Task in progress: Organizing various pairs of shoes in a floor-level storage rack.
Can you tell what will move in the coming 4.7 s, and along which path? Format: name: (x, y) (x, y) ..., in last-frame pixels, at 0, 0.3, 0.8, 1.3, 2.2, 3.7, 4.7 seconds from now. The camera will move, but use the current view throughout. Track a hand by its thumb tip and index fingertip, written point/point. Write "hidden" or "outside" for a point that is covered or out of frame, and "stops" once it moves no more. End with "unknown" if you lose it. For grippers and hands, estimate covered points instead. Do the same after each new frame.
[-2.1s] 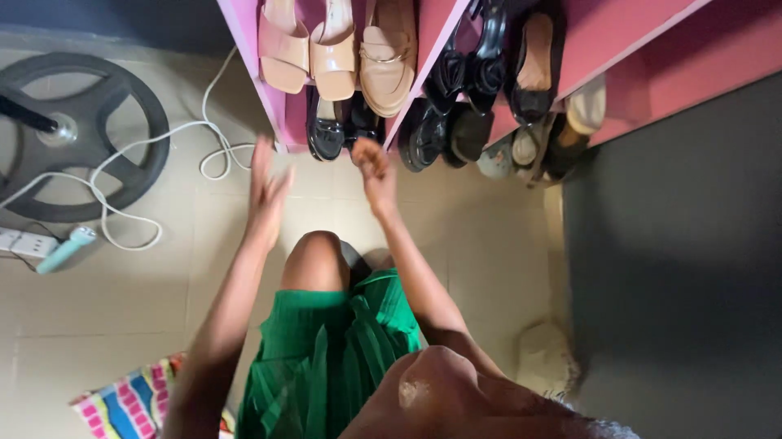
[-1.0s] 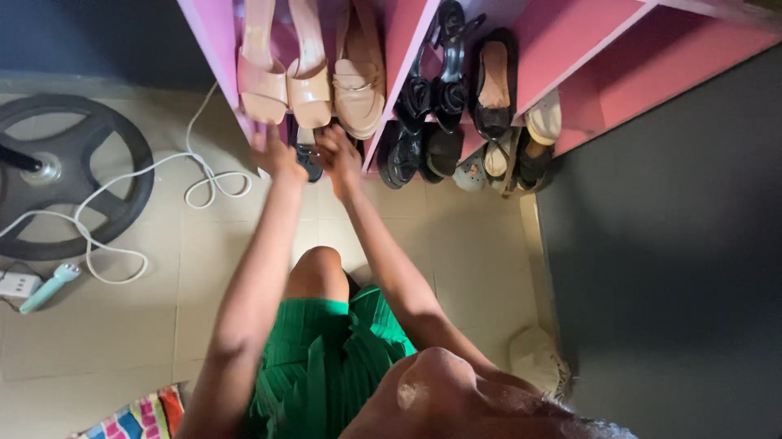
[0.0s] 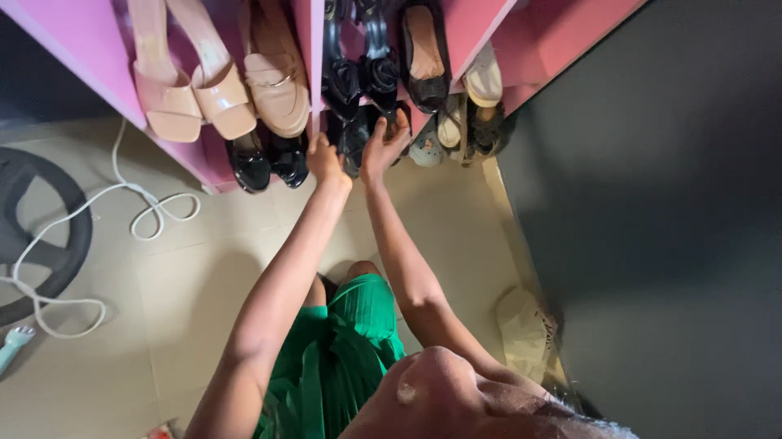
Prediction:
beige heeled mule: (162, 76) (162, 76) (162, 76) (162, 76) (171, 81) (180, 151) (235, 199)
beige heeled mule: (216, 73) (216, 73) (216, 73) (216, 73) (216, 73) (261, 178) (315, 204)
left hand: (319, 131)/(321, 130) (350, 124)/(346, 122) (349, 122)/(353, 122) (346, 127)/(345, 124) (231, 132)/(212, 114) (205, 236)/(205, 225) (267, 277)/(261, 267)
right hand: (381, 116)/(395, 109) (382, 117)/(392, 107) (431, 119)/(450, 126) (434, 111)/(450, 119) (279, 133)/(286, 104) (285, 228)/(277, 228) (290, 266)/(285, 248)

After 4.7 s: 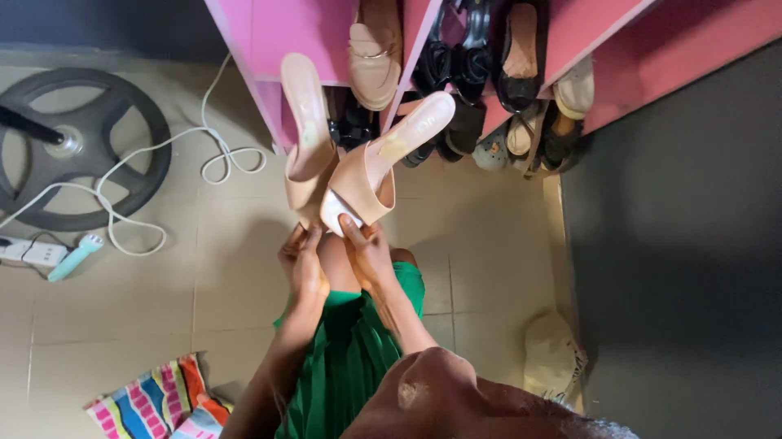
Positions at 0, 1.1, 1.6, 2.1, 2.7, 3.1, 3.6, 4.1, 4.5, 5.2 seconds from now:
beige heeled mule: (309, 144) (401, 178) (361, 187) (344, 171) (328, 101) (335, 53) (365, 40) (362, 28) stops
beige heeled mule: (381, 165) (454, 208) (419, 203) (402, 186) (370, 168) (390, 181) (379, 168) (328, 69) (319, 31) (313, 14)
stacked beige loafers: (375, 51) (364, 45) (267, 44) (258, 22) stops
left hand: (318, 225)/(314, 215) (351, 87)/(352, 92) (267, 84)/(267, 85) (328, 227)/(341, 214) (312, 159)/(325, 153) (318, 97)/(330, 98) (349, 75)/(358, 79) (298, 121)/(318, 123) (300, 112)/(309, 109) (305, 62)/(307, 65)
right hand: (345, 218)/(344, 200) (410, 248)/(410, 247) (386, 249)/(385, 237) (370, 238)/(368, 225) (367, 228)/(363, 216) (383, 233)/(379, 223) (374, 221)/(370, 212) (341, 127)/(333, 120) (323, 75)/(317, 76) (318, 65)/(312, 64)

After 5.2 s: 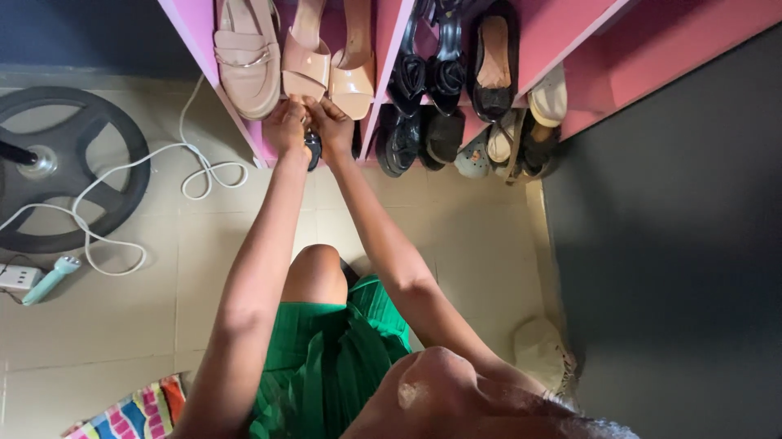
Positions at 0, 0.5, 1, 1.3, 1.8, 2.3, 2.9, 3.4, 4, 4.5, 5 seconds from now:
dark cloth: hidden hidden hidden hidden (352, 268) (339, 286) (344, 260) (299, 247) (316, 250) (368, 232) (338, 227)
grey insole: hidden hidden hidden hidden hidden hidden (347, 293) (340, 249) (353, 212) (342, 235) (353, 266)
left hand: (297, 96)/(298, 98) (260, 113)/(220, 108) (225, 173)/(253, 139) (209, 242)/(280, 183) (234, 256)/(284, 195) (307, 199)/(295, 170) (324, 236)/(310, 229) (269, 224)/(289, 217) (316, 226)/(307, 220) (341, 218)/(350, 201) (322, 210)/(348, 207)
right hand: (310, 100)/(304, 98) (366, 137)/(388, 122) (426, 164)/(385, 136) (495, 257)/(442, 200) (507, 283)/(460, 222) (321, 284)/(345, 251) (351, 264)/(349, 265) (344, 260)/(352, 256) (350, 258)/(360, 221) (369, 247)/(357, 241) (346, 250)/(355, 238)

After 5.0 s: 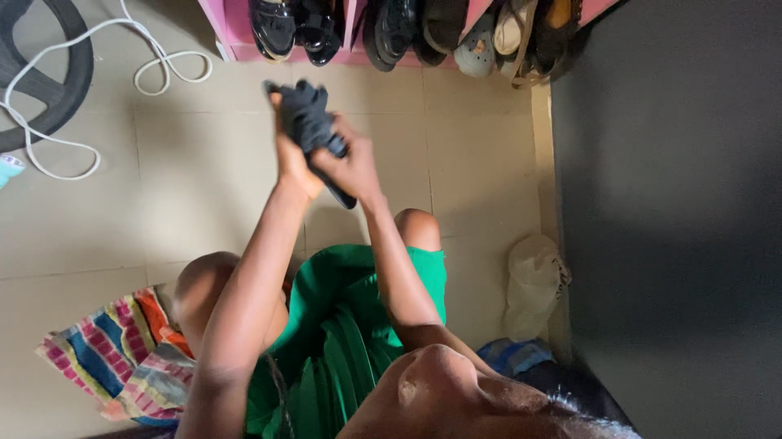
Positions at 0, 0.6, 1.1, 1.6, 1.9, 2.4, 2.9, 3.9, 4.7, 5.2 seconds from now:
dark cloth: (308, 119) (320, 135) (368, 115) (317, 210) (314, 226) stops
grey insole: (330, 177) (318, 139) (324, 145) (294, 124) (318, 151) (415, 189) (417, 166) (330, 209) (320, 178) (365, 213)
black patent flat with bow: (319, 30) (319, 30) (319, 30) (319, 30) (319, 30) (317, 12) (323, 27) (311, 134) (311, 133) (327, 147)
left hand: (289, 108)/(321, 106) (292, 96)/(332, 110) (331, 121)/(330, 111) (267, 78)/(283, 79) (313, 98)/(321, 103) (296, 26)/(300, 36) (303, 67)/(301, 65) (323, 77)/(303, 88) (320, 66)/(293, 85) (322, 75)/(303, 98)
right hand: (321, 155)/(330, 140) (325, 170)/(332, 139) (376, 139)/(384, 102) (320, 218)/(325, 194) (342, 152)/(335, 138) (424, 207)/(428, 193) (444, 177)/(431, 167) (324, 206)/(307, 208) (320, 194)/(332, 161) (359, 180)/(353, 186)

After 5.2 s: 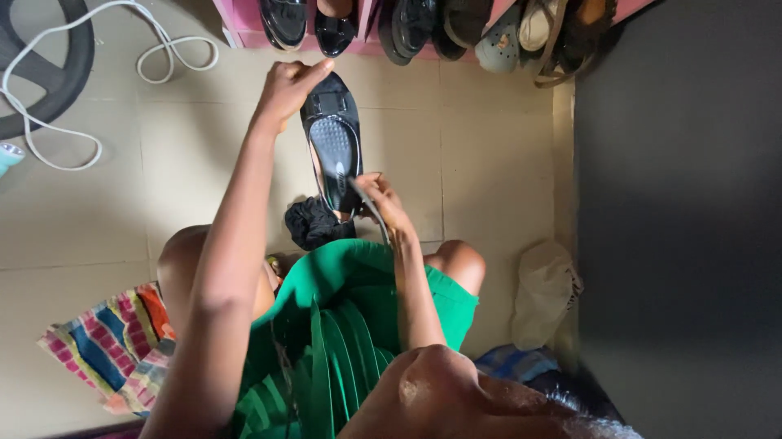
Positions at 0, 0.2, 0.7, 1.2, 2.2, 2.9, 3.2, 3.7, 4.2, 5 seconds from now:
grey insole: (371, 210) (354, 206) (332, 232) (409, 180) (361, 163) (355, 151) (345, 159) (386, 117) (372, 82) hidden
black patent flat with bow: (332, 144) (338, 153) (329, 192) stops
black patent flat with bow: (335, 26) (335, 26) outside (344, 58) (343, 167) (353, 175) (355, 184) (398, 152) (370, 96) outside
left hand: (330, 67)/(310, 91) (343, 82)/(336, 100) (332, 21)/(329, 26) (301, 57)/(294, 64) (275, 69)/(291, 81) (263, 48)/(285, 58) (273, 50)/(293, 60) (272, 104)/(282, 100) (337, 131)/(342, 125) (269, 119)/(248, 93)
right hand: (366, 176)/(359, 182) (350, 188)/(344, 190) (339, 217)/(342, 222) (419, 169)/(417, 167) (349, 180)/(347, 150) (412, 159)/(408, 157) (388, 171)/(398, 169) (397, 152)/(387, 141) (382, 137)/(396, 110) (323, 47)/(340, 45)

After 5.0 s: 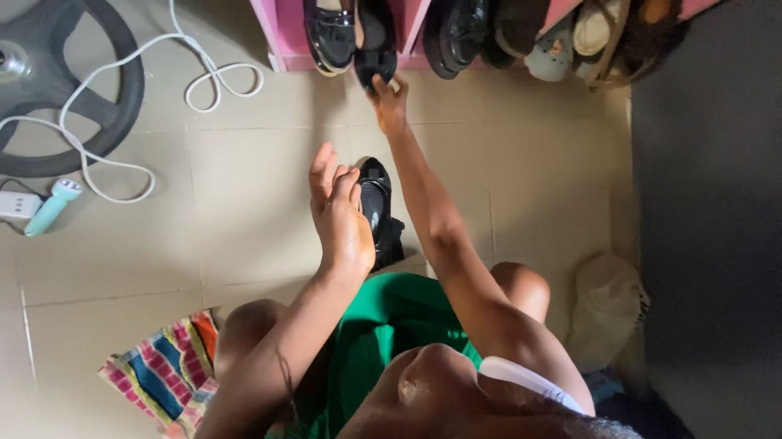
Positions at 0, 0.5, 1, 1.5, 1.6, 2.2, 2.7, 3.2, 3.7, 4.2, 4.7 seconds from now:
dark cloth: (389, 241) (389, 241) (389, 241) (389, 241) (389, 241) (389, 241) (389, 241) (389, 241) (374, 256) (411, 179) (465, 147)
black patent flat with bow: (373, 205) (373, 205) (380, 217) (425, 172) (433, 172) (385, 156) (384, 51) (386, 40) (400, 70) stops
black patent flat with bow: (375, 46) (391, 72) (391, 72) (391, 72) (391, 72) (391, 72) hidden hidden hidden hidden hidden
left hand: (350, 173)/(328, 146) (296, 158)/(265, 135) (323, 162)/(296, 140) (329, 150)/(290, 119) (379, 161)/(330, 112) (337, 136)/(283, 104) (327, 141)/(288, 112) (326, 146)/(289, 120) (317, 136)/(281, 114) (351, 139)/(323, 117) (438, 172)/(438, 149)
right hand: (378, 77)/(393, 73) (369, 130)/(371, 105) (380, 204)/(385, 166) (441, 199)/(453, 191) (447, 206)/(453, 198) (411, 206)/(398, 202) (389, 76)/(383, 76) (395, 66)/(396, 67) (355, 263)/(392, 235) (407, 197)/(411, 186) (447, 172)/(470, 153)

